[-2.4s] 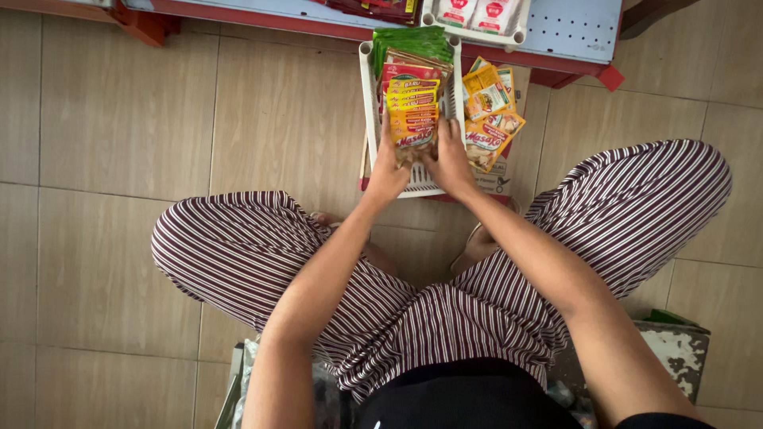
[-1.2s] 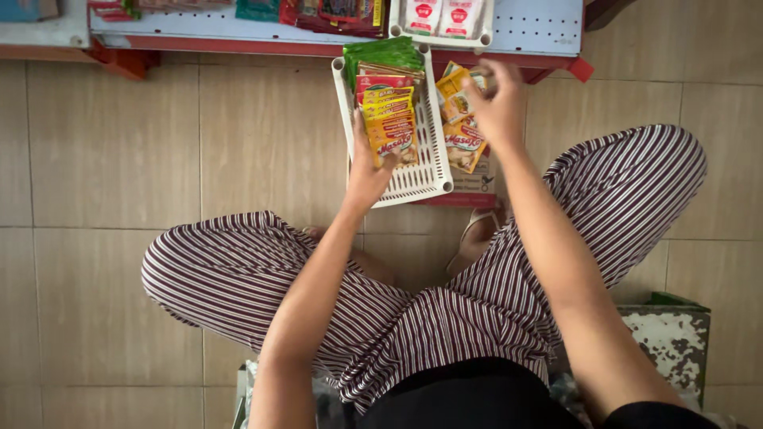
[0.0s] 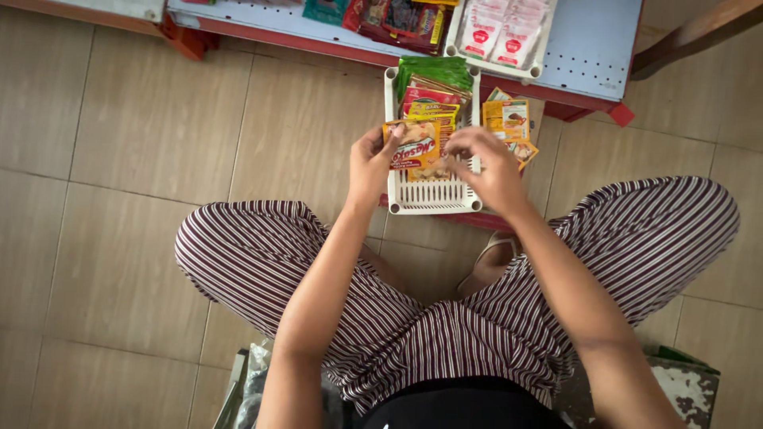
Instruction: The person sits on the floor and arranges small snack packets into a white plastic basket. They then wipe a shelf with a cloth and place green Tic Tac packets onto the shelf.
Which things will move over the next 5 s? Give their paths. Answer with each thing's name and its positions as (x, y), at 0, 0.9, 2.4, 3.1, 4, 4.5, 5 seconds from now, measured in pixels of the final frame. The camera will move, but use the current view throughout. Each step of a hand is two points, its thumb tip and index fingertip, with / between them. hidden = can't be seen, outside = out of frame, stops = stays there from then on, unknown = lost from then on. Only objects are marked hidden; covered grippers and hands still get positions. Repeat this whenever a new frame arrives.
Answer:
yellow-orange Masako packet: (412, 144) (438, 138) (433, 166) (433, 161) (435, 169) stops
yellow-orange Masako packet: (505, 119) (505, 119) (505, 119) (505, 119) (506, 116) (506, 123) (474, 140)
left hand: (400, 130)/(407, 131) (429, 154)/(414, 127) (403, 165)/(408, 153) (414, 178)/(406, 149) (428, 158)/(419, 128) (420, 151)/(415, 127) (435, 145)/(434, 125)
right hand: (440, 166)/(450, 144) (455, 148)/(456, 142) (448, 173)/(453, 169) (445, 167)/(456, 152) (487, 138)/(501, 111) (494, 134)/(499, 117) (485, 138)/(485, 121)

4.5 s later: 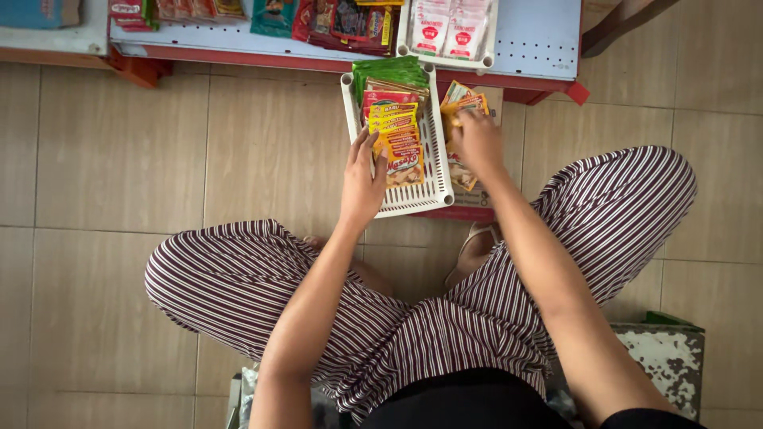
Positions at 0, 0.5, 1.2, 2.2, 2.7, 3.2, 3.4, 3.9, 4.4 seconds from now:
yellow-orange Masako packet: (464, 116) (430, 137) (405, 142) (415, 135) (411, 152) (404, 168) (404, 167) (400, 160) (400, 159)
left hand: (383, 154)/(375, 131) (395, 146)/(393, 126) (402, 160)/(399, 156) (387, 143)/(390, 142) (368, 151)/(372, 154) (378, 158)/(386, 163) (380, 160)/(384, 158) (376, 159)/(385, 161) (376, 156)/(381, 153)
right hand: (457, 127)/(460, 110) (444, 134)/(442, 117) (422, 149)/(425, 130) (428, 143)/(427, 130) (423, 155)/(431, 148) (416, 174)/(433, 156) (410, 182)/(428, 158) (406, 181)/(420, 149) (405, 181)/(421, 142)

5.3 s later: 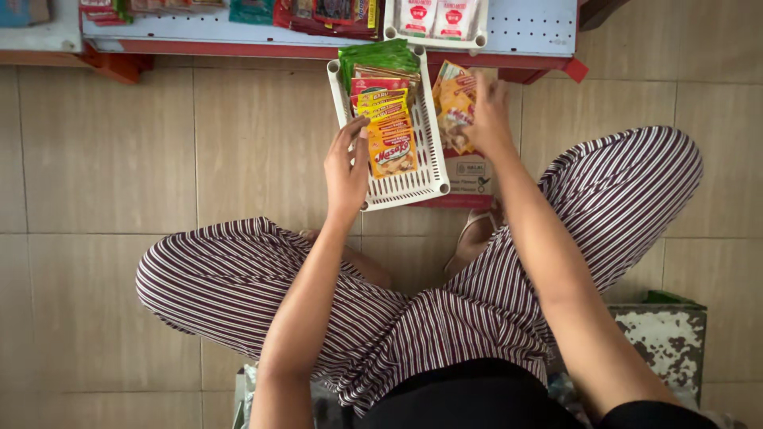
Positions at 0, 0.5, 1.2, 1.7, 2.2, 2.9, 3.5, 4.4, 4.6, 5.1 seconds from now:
yellow-orange Masako packet: (459, 126) (456, 106) (401, 120) (392, 133) (395, 156) (393, 163) (395, 170) stops
yellow-orange Masako packet: hidden hidden (475, 108) (475, 108) (475, 108) (475, 108) (470, 100) (406, 148) (394, 143) (394, 148)
yellow-orange Masako packet: hidden hidden hidden (462, 88) (462, 88) (462, 88) (461, 85) (389, 123) (376, 123) (334, 111)
left hand: (363, 133)/(366, 120) (355, 129)/(364, 125) (389, 146)/(370, 119) (333, 146)/(350, 143) (357, 163)/(353, 147) (372, 166)/(366, 143) (370, 142)/(357, 116) (385, 144)/(375, 128) (374, 138)/(368, 125) (319, 120)/(321, 119)
right hand: (455, 128)/(476, 72) (468, 100)/(476, 72) (422, 119)/(426, 108) (414, 136)/(417, 126) (414, 154)/(420, 145) (410, 148)/(420, 137) (464, 115)/(493, 81) (419, 130)/(421, 121) (425, 122)/(424, 123) (420, 135)/(421, 135)

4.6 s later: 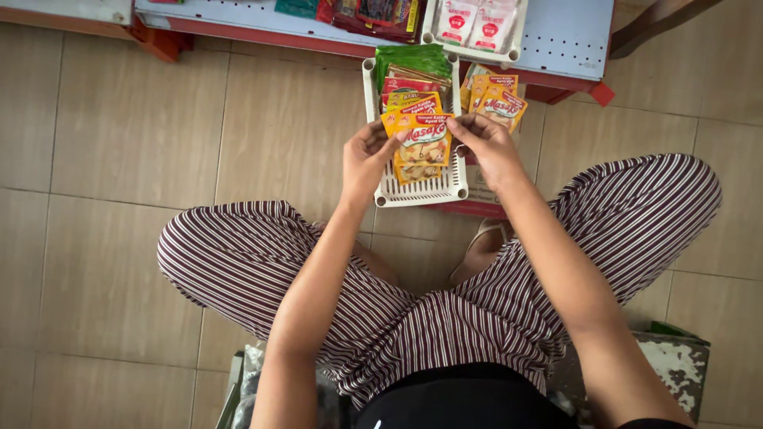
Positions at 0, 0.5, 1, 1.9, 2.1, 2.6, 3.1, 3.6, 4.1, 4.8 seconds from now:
yellow-orange Masako packet: (424, 139) (422, 145) (417, 166) (419, 177) (419, 177) hidden hidden hidden hidden hidden
yellow-orange Masako packet: (405, 120) (367, 105) (363, 110) (414, 133) (417, 161) (423, 173) (417, 167) (415, 161) (414, 162) (417, 168)
left hand: (403, 134)/(397, 122) (352, 111)/(354, 111) (349, 111)/(353, 110) (397, 131)/(401, 131) (366, 137)/(379, 134) (388, 156)/(393, 155) (390, 158)/(397, 156) (386, 155)/(386, 142) (384, 151)/(384, 142) (387, 132)/(388, 114)
right hand: (453, 125)/(451, 126) (447, 138)/(447, 138) (431, 151)/(437, 154) (431, 148)/(432, 140) (436, 169)/(440, 162) (438, 181)/(453, 161) (425, 185)/(448, 149) (424, 184)/(443, 137) (421, 183)/(438, 131) (484, 112)/(523, 78)

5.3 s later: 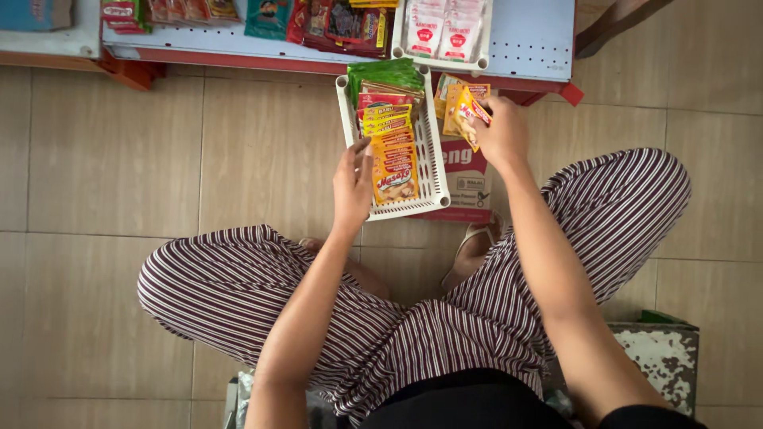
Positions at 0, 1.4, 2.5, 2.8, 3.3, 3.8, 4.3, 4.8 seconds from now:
yellow-orange Masako packet: (471, 117) (389, 145) (358, 137) (350, 141) (353, 142) (371, 145) (402, 175) (398, 190)
yellow-orange Masako packet: (465, 93) (464, 123) (394, 189) (392, 187) (392, 187) (393, 195) (393, 195) hidden
left hand: (369, 151)/(367, 139) (377, 154)/(374, 147) (334, 140)/(345, 138) (328, 141)/(341, 141) (330, 141)/(342, 138) (349, 144)/(356, 141) (364, 172)/(367, 164) (375, 195)/(371, 172)
right hand: (470, 120)/(479, 103) (468, 130)/(480, 111) (400, 194)/(401, 184) (399, 190)/(406, 173) (400, 188)/(411, 160) (405, 178)/(404, 145) (413, 176)/(415, 165) (409, 188)/(423, 166)

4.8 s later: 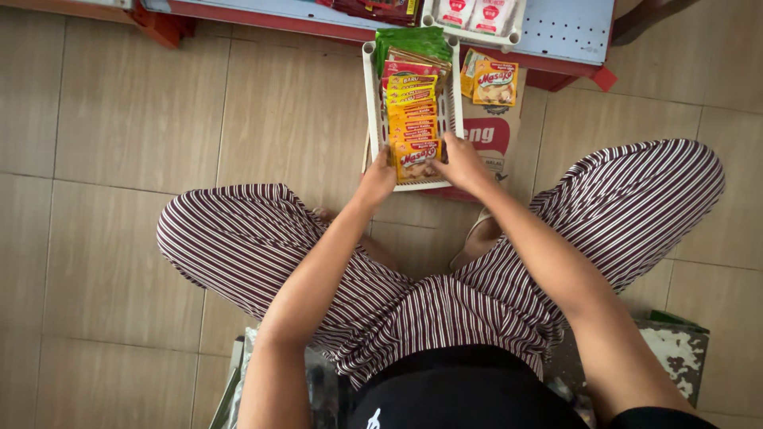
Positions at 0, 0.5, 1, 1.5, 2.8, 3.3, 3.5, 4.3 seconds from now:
yellow-orange Masako packet: (495, 82) (495, 82) (495, 82) (495, 82) (489, 93) (492, 70) (460, 70) (393, 104)
yellow-orange Masako packet: (469, 68) (469, 68) (469, 68) (469, 68) (469, 68) (488, 76) (461, 75) (443, 112)
left hand: (393, 166)/(390, 144) (398, 173)/(405, 139) (397, 174)/(394, 136) (403, 170)/(395, 136) (399, 139)/(402, 119) (400, 136)/(404, 116) (405, 122)/(406, 110) (385, 116)/(388, 104)
right hand: (428, 161)/(444, 140) (425, 161)/(435, 138) (425, 160)/(435, 134) (424, 161)/(433, 130) (479, 101)/(477, 95) (504, 75)/(511, 68) (478, 98)/(480, 96) (460, 106)/(461, 100)

